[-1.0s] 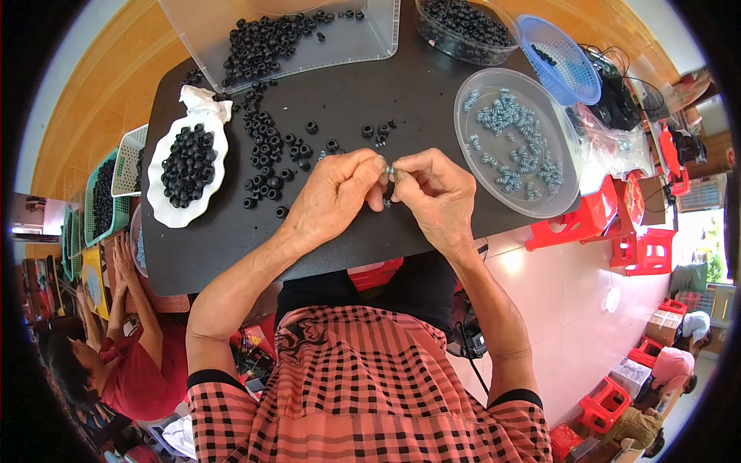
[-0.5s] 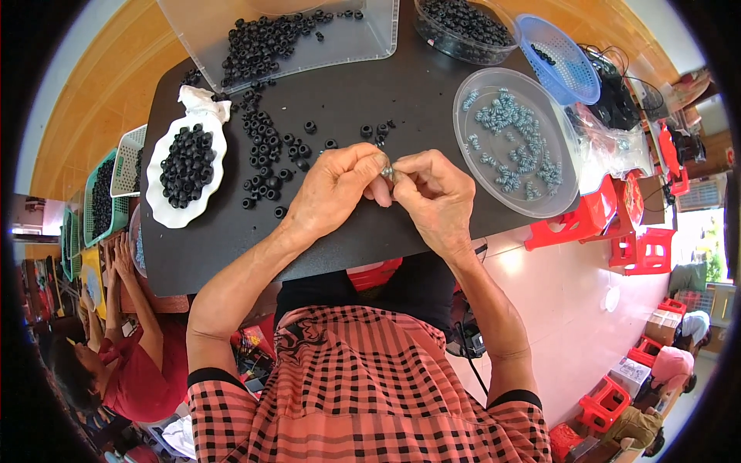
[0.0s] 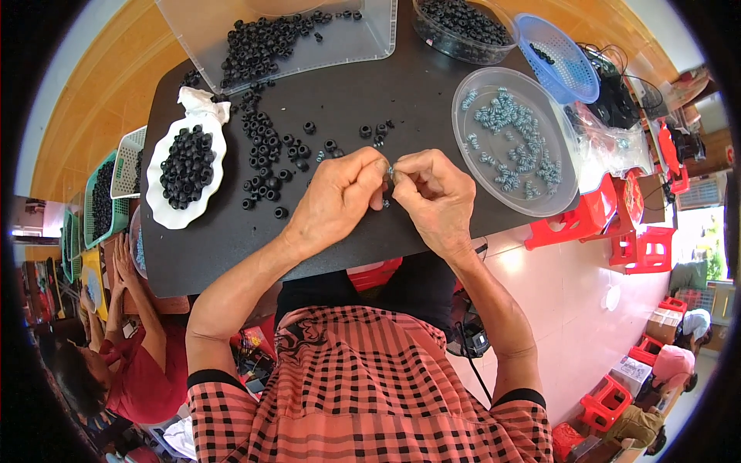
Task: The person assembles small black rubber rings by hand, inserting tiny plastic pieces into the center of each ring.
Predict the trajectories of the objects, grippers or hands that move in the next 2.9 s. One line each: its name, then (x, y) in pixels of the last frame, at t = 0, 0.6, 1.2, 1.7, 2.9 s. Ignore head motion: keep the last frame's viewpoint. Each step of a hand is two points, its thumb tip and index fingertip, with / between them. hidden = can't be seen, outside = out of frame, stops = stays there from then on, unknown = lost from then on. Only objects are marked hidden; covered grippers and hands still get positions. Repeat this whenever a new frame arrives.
left hand: (383, 167)/(380, 180) (381, 177)/(395, 155) (385, 172)/(392, 178) (380, 176)/(392, 154) (382, 184)/(388, 170)

